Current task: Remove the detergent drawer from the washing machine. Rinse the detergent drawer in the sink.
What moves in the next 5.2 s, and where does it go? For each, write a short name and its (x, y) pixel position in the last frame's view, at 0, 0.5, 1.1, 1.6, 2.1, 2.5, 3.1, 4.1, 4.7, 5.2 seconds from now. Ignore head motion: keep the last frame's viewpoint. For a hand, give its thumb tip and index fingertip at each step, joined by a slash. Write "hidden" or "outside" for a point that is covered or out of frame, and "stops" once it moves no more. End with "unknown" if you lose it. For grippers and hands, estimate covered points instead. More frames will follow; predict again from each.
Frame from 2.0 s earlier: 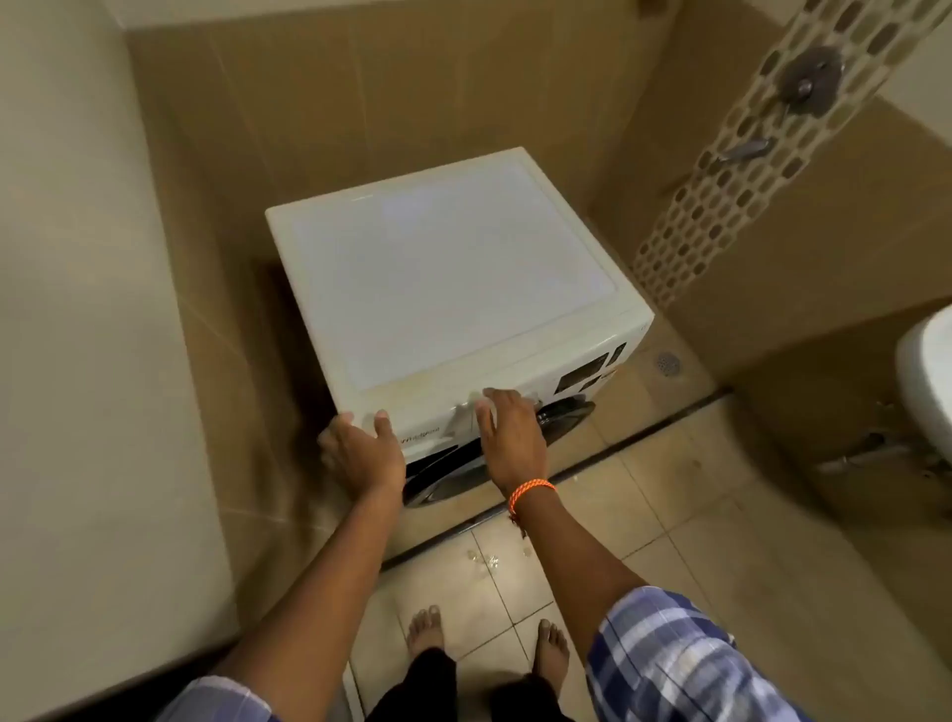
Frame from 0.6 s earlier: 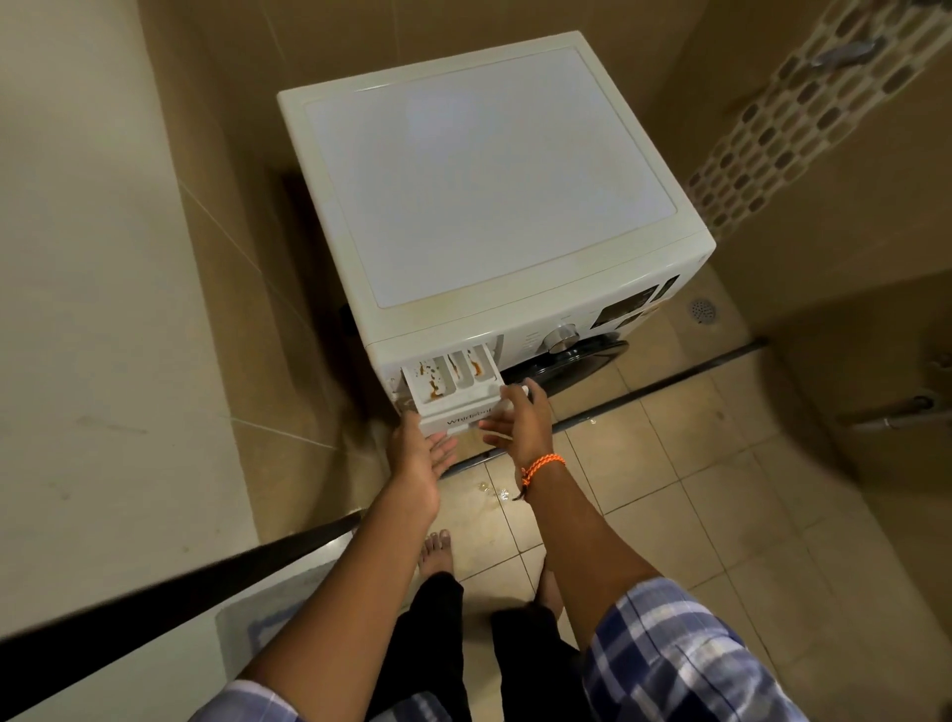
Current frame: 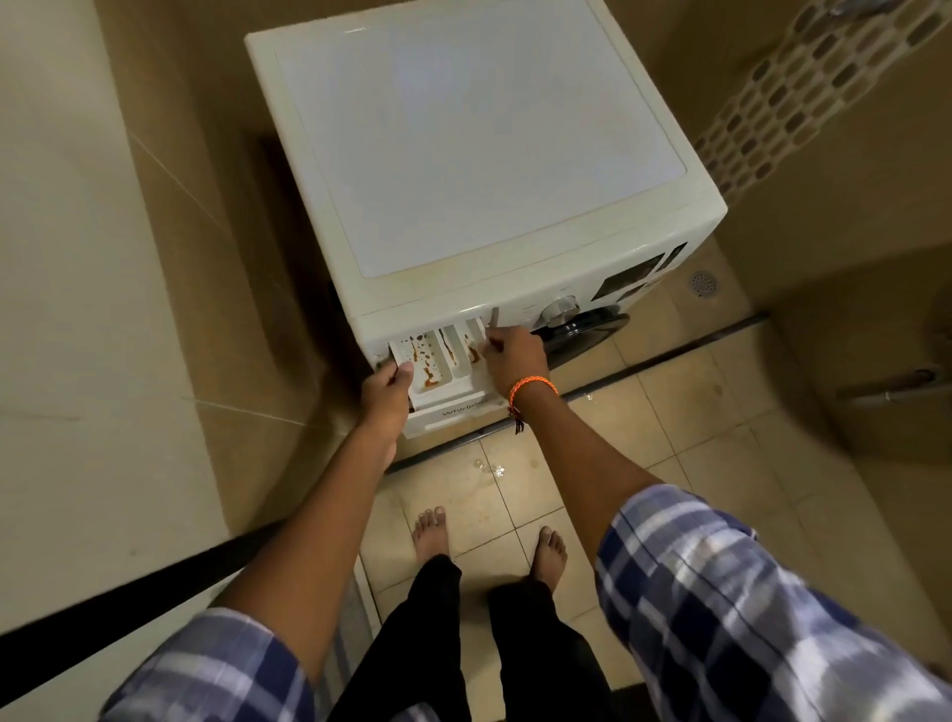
white plastic detergent drawer: (451, 372) (451, 376) (448, 380) (464, 425) (545, 428) (750, 399) outside outside outside outside
left hand: (405, 366)/(408, 360) (419, 392)/(419, 380) (409, 373)/(405, 357) (433, 441)/(434, 420) (501, 437)/(508, 409) (697, 392)/(702, 354) outside outside outside outside
right hand: (485, 344)/(482, 361) (504, 373)/(489, 354) (488, 355)/(463, 316) (510, 426)/(493, 367) (593, 421)/(577, 405) (806, 399)/(773, 392) outside outside outside outside

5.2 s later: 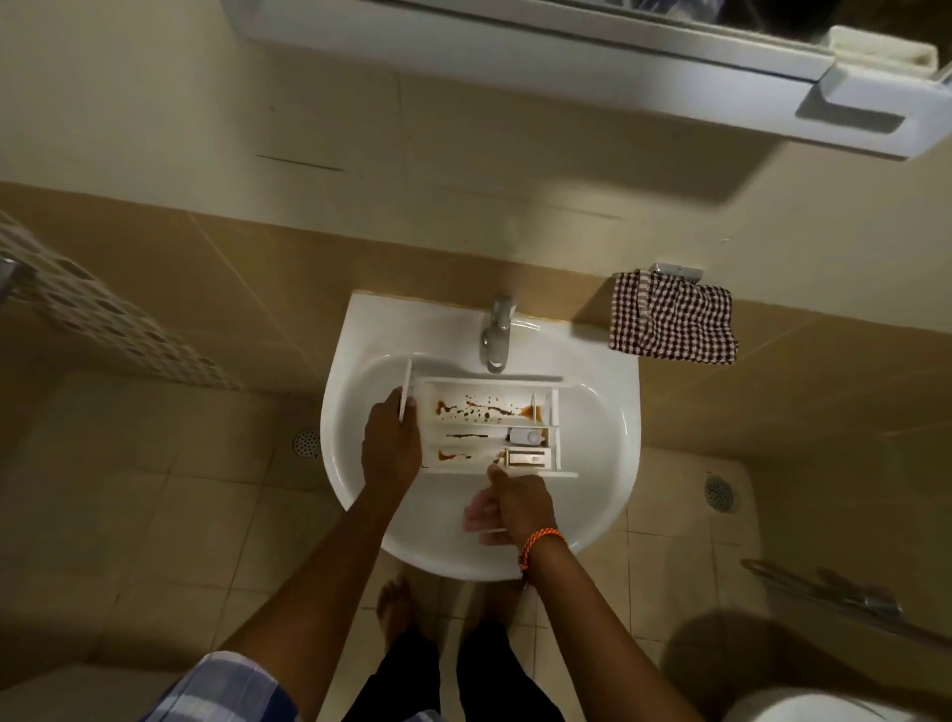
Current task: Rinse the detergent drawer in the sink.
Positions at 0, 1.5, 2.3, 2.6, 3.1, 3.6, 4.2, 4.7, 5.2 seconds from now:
white plastic detergent drawer: (485, 427) (479, 408) (475, 415) (475, 415) (479, 417) (477, 400) (479, 406) (481, 415) (480, 418)
right hand: (492, 469)/(475, 502) (521, 310)/(527, 295) (506, 390)/(493, 389) (507, 382)/(490, 383) (500, 393)/(503, 407) (508, 310)/(516, 292) (511, 313)/(516, 294) (503, 405)/(493, 397) (510, 405)/(505, 402)

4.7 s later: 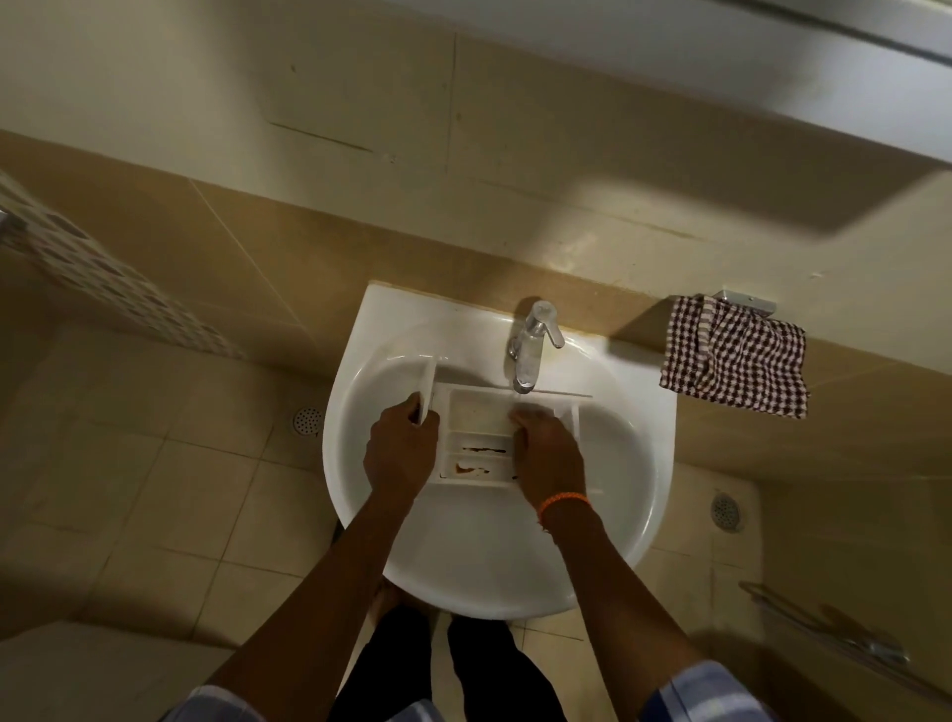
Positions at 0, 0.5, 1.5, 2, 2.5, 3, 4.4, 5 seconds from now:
left hand: (428, 408)/(430, 419) (427, 412)/(425, 408) (437, 411)/(427, 417) (436, 413)/(424, 405) (434, 414)/(432, 416) (435, 412)/(432, 407) (430, 410)/(427, 404) (428, 415)/(416, 404)
right hand: (526, 428)/(515, 416) (533, 426)/(526, 421) (486, 422)/(484, 422) (471, 432)/(462, 429) (464, 431)/(465, 432) (483, 424)/(484, 424) (516, 419)/(519, 419) (486, 428)/(481, 430)

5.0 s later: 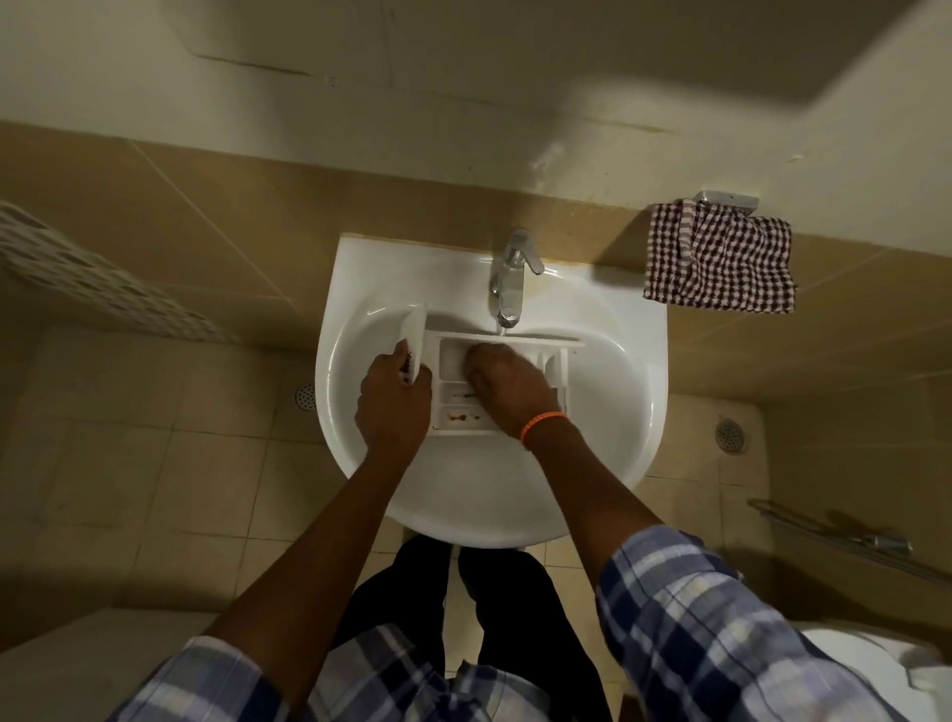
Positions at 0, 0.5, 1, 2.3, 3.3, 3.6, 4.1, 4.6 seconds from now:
white plastic detergent drawer: (492, 384) (493, 370) (495, 371) (460, 363) (544, 403) (520, 389) (494, 369) (475, 372)
left hand: (416, 361)/(404, 353) (422, 351)/(426, 359) (423, 352)/(430, 358) (445, 387)/(420, 313) (486, 403)/(507, 382) (404, 413)/(398, 382) (436, 382)/(434, 382) (458, 402)/(449, 384)
right hand: (476, 366)/(472, 371) (514, 347)/(512, 359) (489, 347)/(494, 354) (511, 338)/(505, 280) (566, 417)/(629, 370) (573, 408)/(613, 385) (559, 372)/(571, 381) (523, 372)/(530, 346)

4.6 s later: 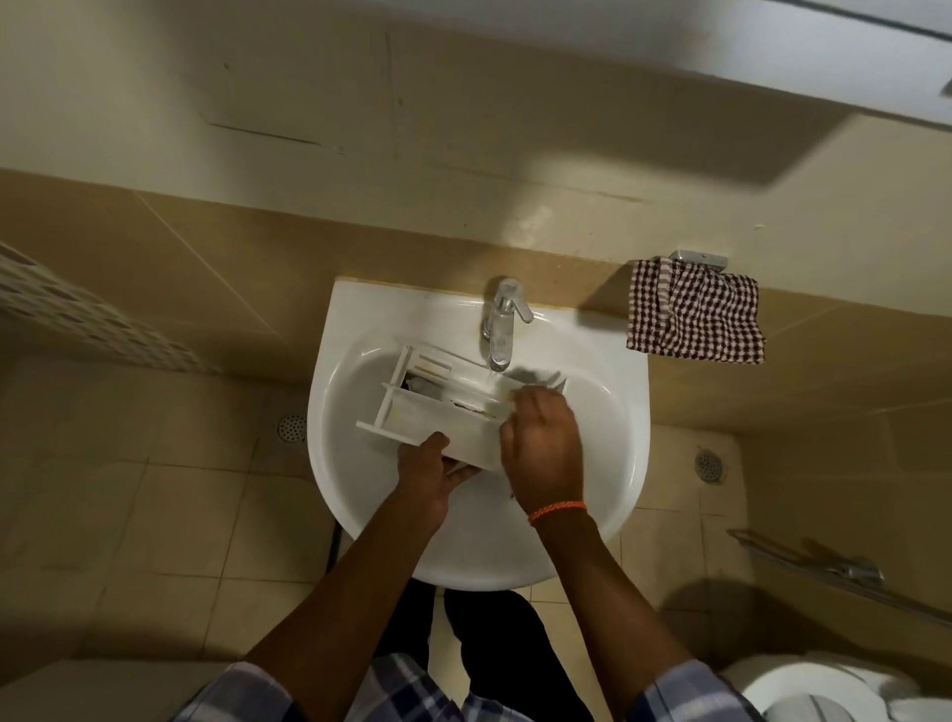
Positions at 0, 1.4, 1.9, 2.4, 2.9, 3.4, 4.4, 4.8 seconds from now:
left hand: (449, 443)/(441, 424) (439, 451)/(430, 433) (453, 448)/(452, 432) (458, 452)/(455, 430) (464, 453)/(462, 435) (459, 453)/(462, 439) (477, 406)/(455, 407) (454, 415)/(444, 413)
right hand: (513, 415)/(520, 390) (492, 424)/(480, 401) (467, 402)/(452, 380) (492, 414)/(484, 394) (501, 415)/(497, 401) (463, 404)/(464, 389) (515, 361)/(495, 364) (508, 369)/(480, 369)

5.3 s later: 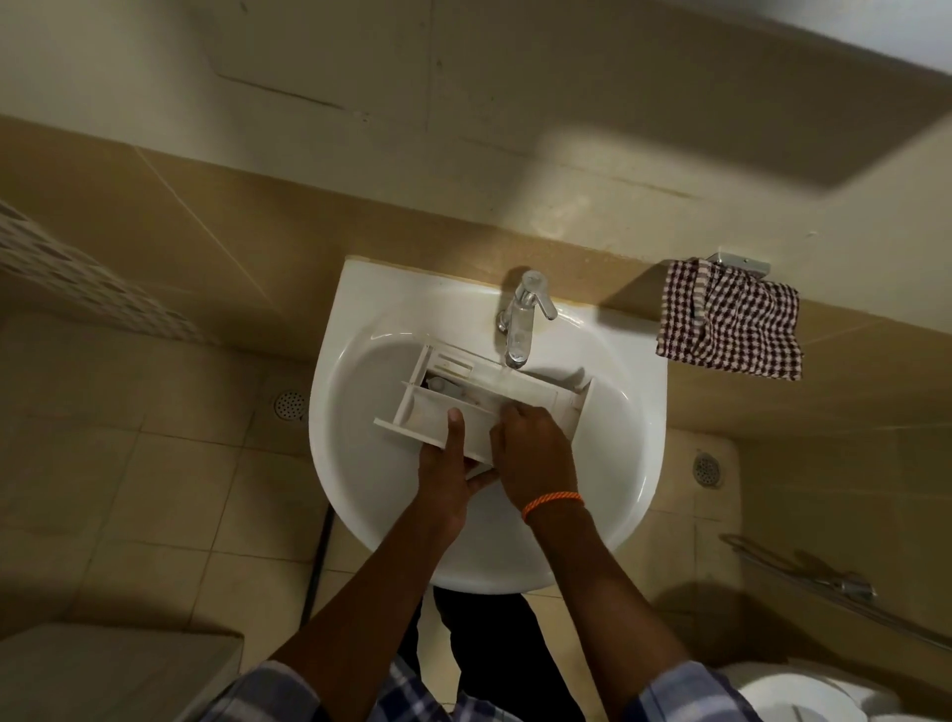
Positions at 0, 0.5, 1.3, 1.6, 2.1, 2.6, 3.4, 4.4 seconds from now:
white plastic detergent drawer: (485, 406) (484, 409) (491, 423) (490, 426) (501, 431) (527, 443) (477, 431) (485, 416)
left hand: (461, 411)/(460, 418) (452, 411)/(458, 418) (451, 411)/(458, 418) (440, 410)/(456, 421) (475, 423)/(471, 422) (484, 432)/(515, 447) (441, 380)/(442, 386) (462, 370)/(472, 376)
right hand: (506, 422)/(506, 423) (472, 429)/(457, 400) (532, 389)/(524, 403) (539, 384)/(536, 388) (520, 388)/(514, 369) (545, 387)/(542, 370) (518, 414)/(521, 405) (522, 417)/(538, 388)

